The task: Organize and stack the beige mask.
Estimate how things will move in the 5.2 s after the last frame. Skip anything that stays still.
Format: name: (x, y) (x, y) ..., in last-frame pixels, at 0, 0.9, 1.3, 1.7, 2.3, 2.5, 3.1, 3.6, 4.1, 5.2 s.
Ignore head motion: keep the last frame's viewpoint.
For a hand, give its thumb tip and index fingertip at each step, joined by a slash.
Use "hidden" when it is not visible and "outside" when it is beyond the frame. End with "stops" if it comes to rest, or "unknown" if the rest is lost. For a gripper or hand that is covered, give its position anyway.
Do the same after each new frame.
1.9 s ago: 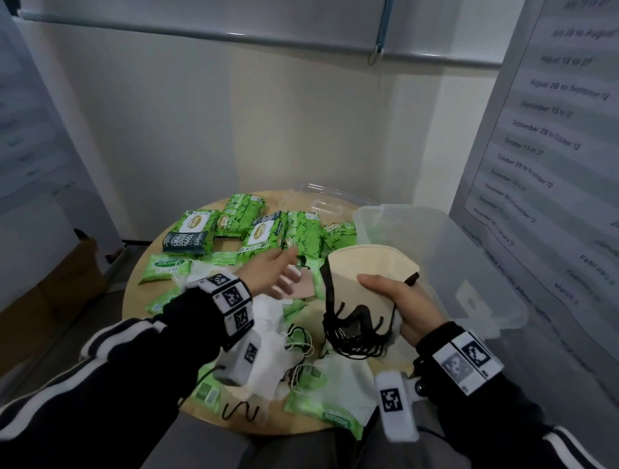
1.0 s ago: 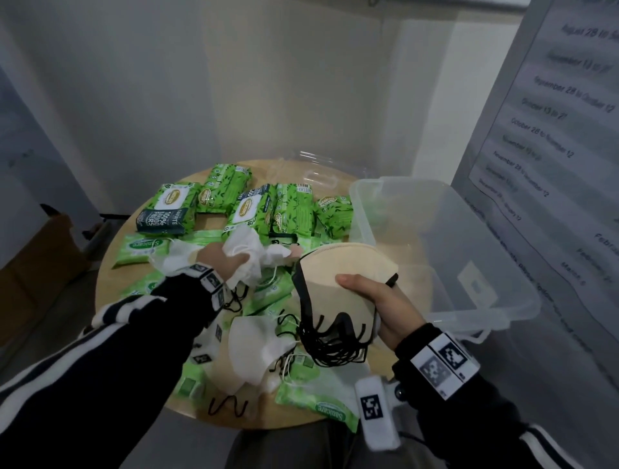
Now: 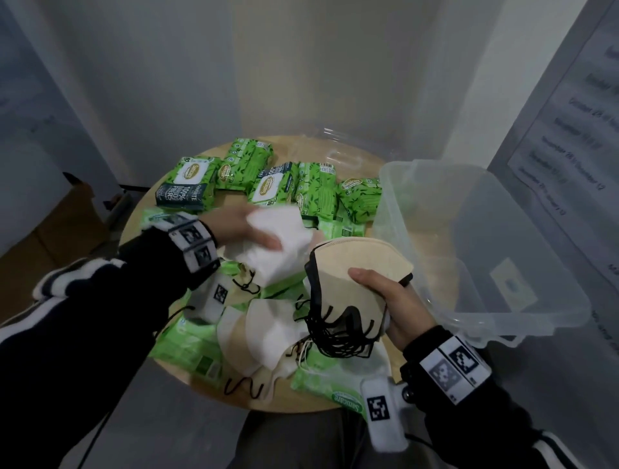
stack of black, beige and pink masks: (352, 290) (380, 322) (446, 315) (429, 298) (442, 298) (440, 299) (441, 293) (435, 292) (410, 270) (424, 258)
bunch of white masks: (278, 242) (309, 213) (350, 224) (363, 220) (305, 163) (308, 176) (314, 279) (362, 252) (299, 178) (262, 177)
left hand: (289, 250)/(283, 235) (306, 209)/(305, 199) (353, 229)/(330, 182) (350, 179)/(348, 217) (275, 151)/(267, 84) (269, 162)/(311, 162) (324, 262)/(316, 232) (353, 214)/(356, 197) (286, 113)/(303, 128) (252, 141)/(231, 77)
right hand: (348, 275)/(345, 262) (391, 321)/(368, 298) (502, 344)/(437, 270) (461, 302)/(410, 246) (490, 308)/(433, 247) (491, 309)/(432, 249) (492, 299)/(431, 248) (470, 290)/(413, 243) (410, 251)/(404, 238) (407, 258)/(398, 237)

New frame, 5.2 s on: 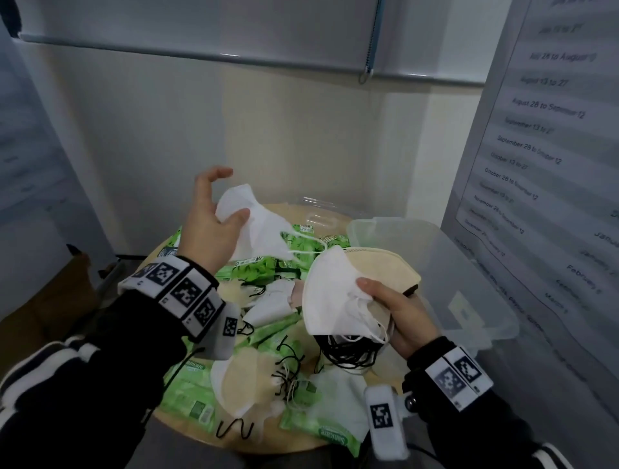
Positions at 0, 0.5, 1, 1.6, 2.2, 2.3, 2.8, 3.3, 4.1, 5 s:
stack of black, beige and pink masks: (375, 285) (380, 267) (374, 268) (375, 266) (364, 305) (363, 305) (360, 297) (360, 296) (360, 301) (359, 307)
bunch of white masks: (253, 227) (327, 286) (323, 288) (322, 287) (292, 247) (299, 250) (325, 261) (329, 251) (311, 258) (292, 214)
left hand: (246, 207)/(233, 170) (327, 257)/(325, 254) (325, 263)/(307, 264) (316, 252)/(301, 259) (271, 220)/(286, 218) (298, 234)/(305, 228) (336, 267)/(329, 266) (326, 247)/(319, 247) (314, 250)/(309, 246) (290, 229)/(299, 221)
right hand: (360, 284)/(356, 272) (349, 274)/(345, 270) (349, 276)/(354, 257) (356, 264)/(354, 253) (376, 330)/(360, 290) (366, 320)/(361, 292) (353, 306)/(342, 273) (359, 300)/(354, 275) (365, 303)/(345, 278) (370, 314)/(356, 294)

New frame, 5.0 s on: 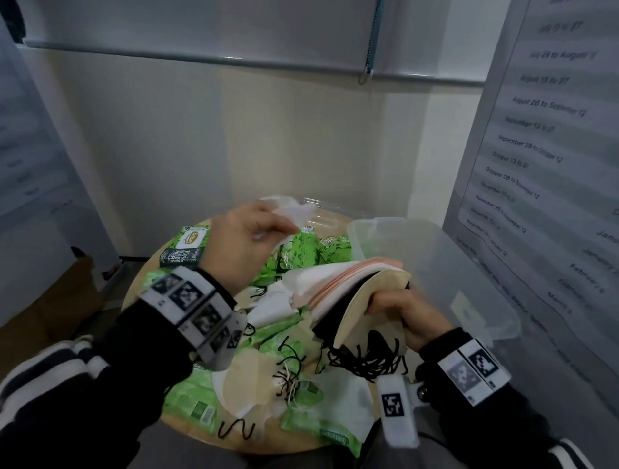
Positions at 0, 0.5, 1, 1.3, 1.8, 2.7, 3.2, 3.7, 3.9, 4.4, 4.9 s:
stack of black, beige and pink masks: (358, 308) (357, 312) (357, 304) (355, 304) (347, 314) (350, 307) (349, 307) (343, 309) (350, 298) (373, 303) (357, 342)
bunch of white masks: (290, 215) (331, 271) (301, 270) (306, 269) (314, 270) (318, 266) (316, 265) (306, 270) (304, 258) (318, 265) (339, 304)
left hand: (288, 229)/(298, 222) (330, 294)/(340, 276) (302, 238)/(304, 250) (312, 239)/(299, 255) (322, 251)/(333, 232) (320, 305)/(337, 228) (307, 236)/(325, 221) (323, 254)/(330, 263) (309, 239)/(311, 247) (315, 223)/(316, 212) (334, 262)/(345, 253)
right hand: (368, 314)/(355, 294) (364, 323)/(344, 295) (363, 313)/(342, 262) (363, 312)/(341, 260) (358, 323)/(339, 298) (361, 309)/(339, 282) (360, 310)/(343, 280) (356, 315)/(340, 280) (355, 295)/(363, 233) (364, 286)/(347, 281) (346, 276)/(336, 274)

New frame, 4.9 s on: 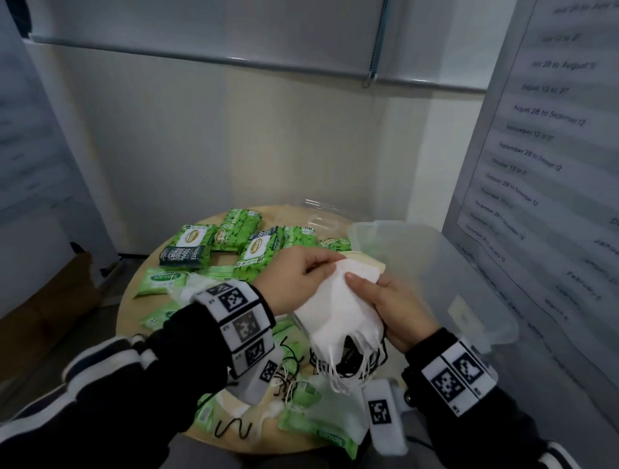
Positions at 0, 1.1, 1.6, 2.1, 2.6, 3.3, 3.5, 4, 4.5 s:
stack of black, beige and pink masks: (356, 343) (361, 311) (366, 300) (370, 286) (378, 283) (374, 285) (371, 286) (365, 308) (357, 346)
bunch of white masks: (339, 305) (381, 297) (392, 286) (404, 292) (412, 290) (410, 291) (408, 291) (389, 294) (400, 275)
bunch of beige masks: (247, 404) (247, 404) (260, 358) (269, 363) (275, 353) (257, 390) (267, 359) (305, 230) (351, 277)
right hand: (347, 277)/(336, 275) (382, 281)/(383, 267) (392, 268)/(390, 259) (406, 271)/(398, 262) (414, 268)/(400, 259) (411, 268)/(399, 263) (408, 271)/(397, 265) (393, 281)/(388, 272) (385, 269)/(361, 267)

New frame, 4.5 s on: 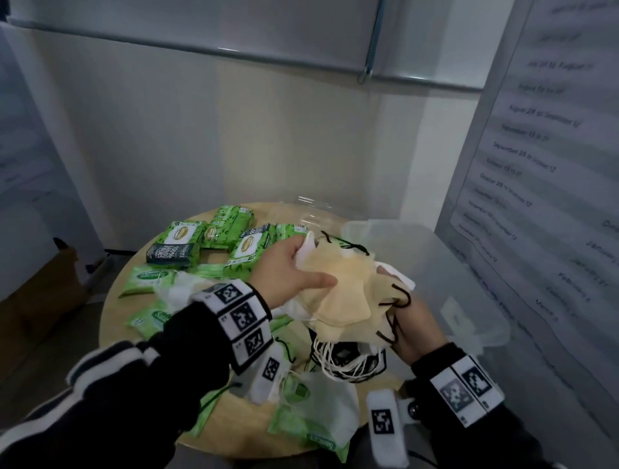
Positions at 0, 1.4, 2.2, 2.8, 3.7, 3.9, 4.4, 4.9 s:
stack of black, beige and pink masks: (350, 350) (349, 351) (345, 356) (343, 355) (363, 321) (363, 323) (383, 314) (373, 323)
bunch of white masks: (395, 278) (401, 278) (403, 276) (405, 279) (410, 278) (409, 277) (391, 282) (384, 278)
bunch of beige masks: (346, 290) (354, 288) (358, 289) (368, 308) (366, 318) (366, 318) (382, 330) (362, 325)
left hand: (338, 282)/(325, 254) (339, 272)/(328, 257) (336, 273)/(337, 226) (369, 281)/(362, 278) (308, 244)/(300, 249) (314, 271)/(299, 272) (294, 272)/(295, 257) (348, 279)/(341, 274)
right hand: (379, 271)/(355, 269) (373, 269)/(354, 259) (366, 275)/(355, 263) (365, 281)/(352, 275) (371, 280)/(367, 262) (368, 278)/(364, 260) (352, 303)/(354, 278) (347, 283)/(342, 270)

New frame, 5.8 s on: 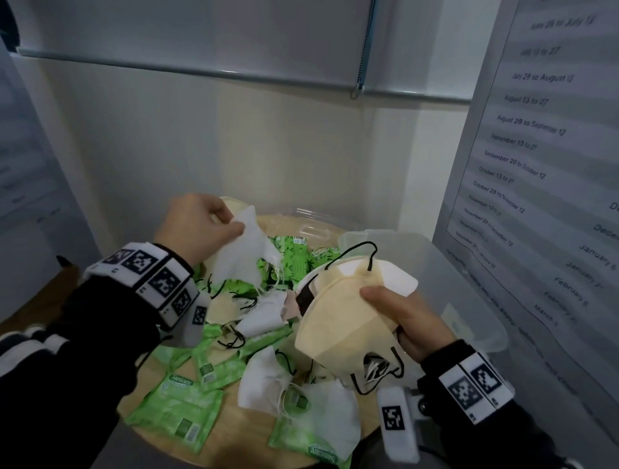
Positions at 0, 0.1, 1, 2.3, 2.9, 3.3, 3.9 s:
stack of black, beige and pink masks: (353, 314) (352, 314) (365, 323) (372, 322) (357, 322) (360, 315) (357, 323)
bunch of beige masks: (346, 324) (344, 323) (345, 313) (333, 317) (333, 308) (348, 308) (341, 316)
left hand: (243, 220)/(230, 222) (249, 224)/(236, 228) (307, 267)/(297, 262) (341, 296)/(349, 274) (325, 277)/(318, 275) (240, 212)/(232, 177) (341, 293)/(318, 297)
right hand: (364, 292)/(354, 272) (360, 293)/(350, 272) (357, 287)/(357, 269) (346, 291)/(346, 269) (351, 286)/(344, 266) (367, 280)/(361, 266) (346, 289)/(347, 275)

